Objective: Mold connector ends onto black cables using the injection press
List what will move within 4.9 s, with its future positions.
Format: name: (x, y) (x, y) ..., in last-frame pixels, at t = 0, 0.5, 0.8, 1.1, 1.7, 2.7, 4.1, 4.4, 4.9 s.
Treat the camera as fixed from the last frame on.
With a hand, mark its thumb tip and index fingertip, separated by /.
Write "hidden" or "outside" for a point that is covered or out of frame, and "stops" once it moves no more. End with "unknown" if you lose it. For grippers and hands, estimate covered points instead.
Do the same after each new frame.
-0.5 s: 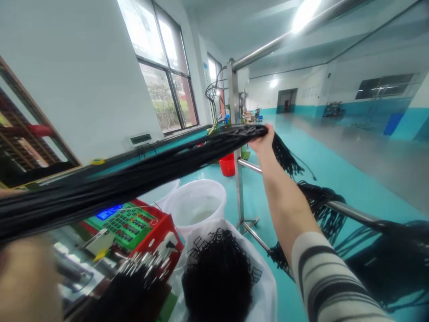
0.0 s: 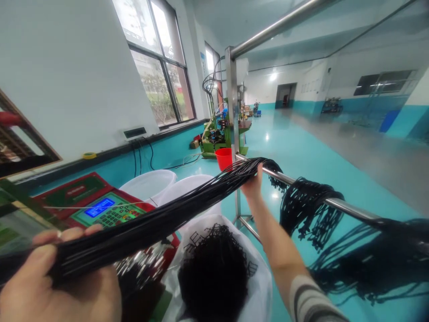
large bundle of black cables with molded ends: (181, 209) (170, 209) (208, 182) (234, 174) (260, 180) (271, 170) (256, 176) (198, 248) (198, 248)
right hand: (259, 165)/(245, 162) (192, 177)/(198, 173) (213, 162)/(216, 164) (230, 171)/(231, 169) (251, 195)/(250, 190) (253, 189)/(257, 186) (239, 214)/(240, 209) (120, 297)/(114, 298) outside

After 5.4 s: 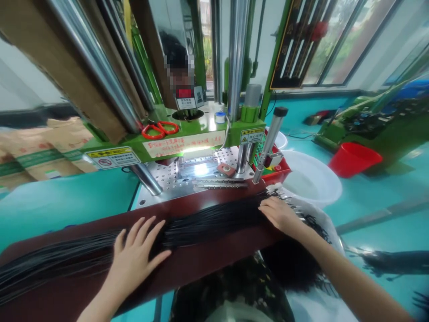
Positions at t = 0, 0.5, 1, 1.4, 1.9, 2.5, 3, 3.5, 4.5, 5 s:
large bundle of black cables with metal plugs: (181, 233) (175, 232) (172, 233) (170, 236) (170, 237) (165, 240) (177, 231) (179, 231) (171, 231) (145, 240)
left hand: (166, 243)/(163, 221) (198, 221)/(197, 220) (205, 224)/(205, 219) (214, 235)/(210, 225) (212, 237)/(210, 235) (207, 240)/(209, 229) (206, 240)/(212, 232) (201, 245)/(206, 231) outside unknown
right hand: (261, 210)/(255, 209) (260, 205)/(258, 208) (269, 203)/(266, 208) (258, 209)/(250, 210) (247, 214)/(238, 215) (233, 219)/(229, 224) (226, 219)/(224, 225) (224, 235)/(224, 228) (232, 212)/(231, 214) (232, 215)/(229, 215)

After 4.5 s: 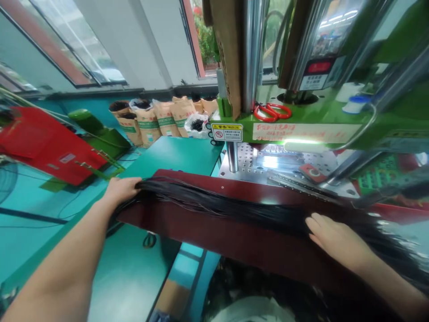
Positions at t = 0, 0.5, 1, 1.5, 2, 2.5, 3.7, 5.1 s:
large bundle of black cables with metal plugs: (235, 208) (217, 206) (231, 211) (233, 208) (223, 208) stops
small bunch of black cables with metal plugs: hidden hidden hidden hidden (324, 205) (345, 298) (314, 258) (295, 249)
metal connector fixture bar: (302, 188) (302, 188) (302, 188) (302, 188) (302, 188) (302, 188) (302, 188) (309, 208)
right hand: (315, 229)/(313, 230) (314, 233)/(310, 230) (370, 261)/(367, 235) (368, 264)/(367, 243) (361, 271)/(352, 257) (405, 253)/(383, 250) (324, 217)/(302, 203) (328, 236)/(316, 221)

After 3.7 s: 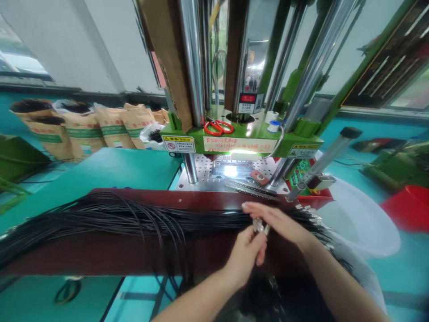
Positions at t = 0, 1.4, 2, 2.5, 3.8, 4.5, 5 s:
small bunch of black cables with metal plugs: (253, 249) (243, 246) (243, 241) (240, 240) (228, 241) (228, 240) (223, 234)
metal connector fixture bar: (255, 191) (255, 207) (256, 207) (250, 208) (250, 210) (242, 214) (250, 211)
left hand: (264, 231)/(263, 240) (262, 234)/(258, 239) (260, 226)/(254, 230) (259, 228)/(250, 235) (235, 214)/(238, 219) (243, 221)/(238, 237) (228, 209)/(229, 220)
right hand: (259, 212)/(246, 203) (266, 227)/(260, 217) (267, 226)/(261, 215) (263, 233)/(259, 218) (264, 231)/(259, 220) (259, 239)/(254, 224) (265, 230)/(260, 221)

